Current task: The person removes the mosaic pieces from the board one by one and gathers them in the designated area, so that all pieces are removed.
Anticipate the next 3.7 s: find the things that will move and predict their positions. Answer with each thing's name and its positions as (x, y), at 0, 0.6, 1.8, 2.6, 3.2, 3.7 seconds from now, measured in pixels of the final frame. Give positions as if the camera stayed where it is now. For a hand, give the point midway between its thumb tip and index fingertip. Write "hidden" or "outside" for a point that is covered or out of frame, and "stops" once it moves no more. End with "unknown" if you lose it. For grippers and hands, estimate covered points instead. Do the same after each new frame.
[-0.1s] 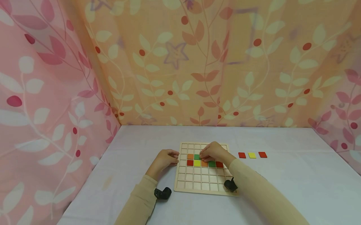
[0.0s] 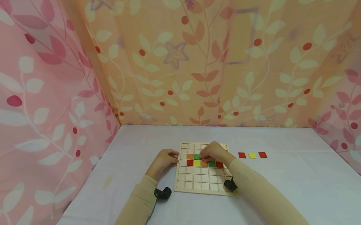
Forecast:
green square mosaic tile: (197, 157) (197, 157) (201, 155) (217, 151) (228, 149) (237, 147)
right hand: (199, 156) (198, 155) (202, 153) (218, 149) (229, 148) (239, 145)

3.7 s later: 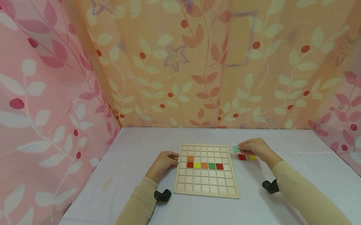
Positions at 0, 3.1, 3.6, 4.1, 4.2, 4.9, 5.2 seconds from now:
green square mosaic tile: (236, 149) hidden hidden (273, 156) stops

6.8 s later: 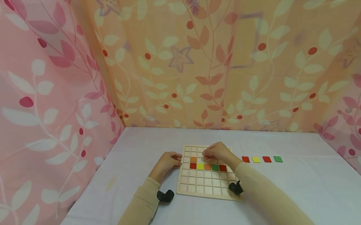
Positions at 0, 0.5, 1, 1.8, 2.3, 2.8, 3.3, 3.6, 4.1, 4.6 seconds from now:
orange square mosaic tile: (193, 160) (193, 160) (193, 160) (193, 160) (193, 159) (193, 159) (201, 154) (210, 152) (222, 152) (235, 151)
right hand: (202, 154) (197, 156) (195, 158) (194, 158) (194, 158) (193, 157) (202, 153) (210, 151) (223, 151) (237, 150)

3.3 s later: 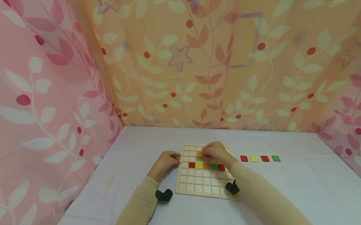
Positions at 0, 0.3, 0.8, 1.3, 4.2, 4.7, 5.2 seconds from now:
orange square mosaic tile: (200, 154) (209, 152) (221, 152) (234, 150) hidden hidden hidden
right hand: (201, 152) (209, 151) (222, 150) (236, 149) unknown

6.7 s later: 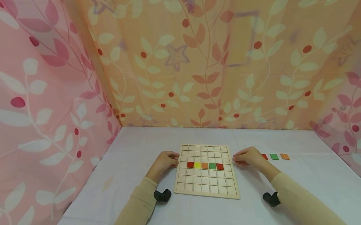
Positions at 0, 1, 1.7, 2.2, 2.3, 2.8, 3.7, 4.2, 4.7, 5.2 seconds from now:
red square mosaic tile: (220, 166) (220, 166) (220, 167) (220, 166) (220, 166) (228, 164) (244, 166) stops
right hand: (234, 160) (223, 166) (222, 167) (222, 166) (221, 166) (229, 163) (246, 165) (248, 166) (249, 166) (240, 162)

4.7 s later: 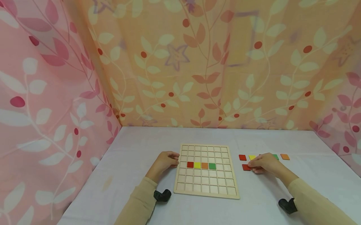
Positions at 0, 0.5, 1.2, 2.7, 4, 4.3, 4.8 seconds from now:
green square mosaic tile: (212, 166) (212, 166) (212, 166) (212, 166) (222, 163) (232, 162) (246, 164)
right hand: (249, 166) (240, 163) (221, 165) (213, 167) (224, 163) (233, 162) (248, 164)

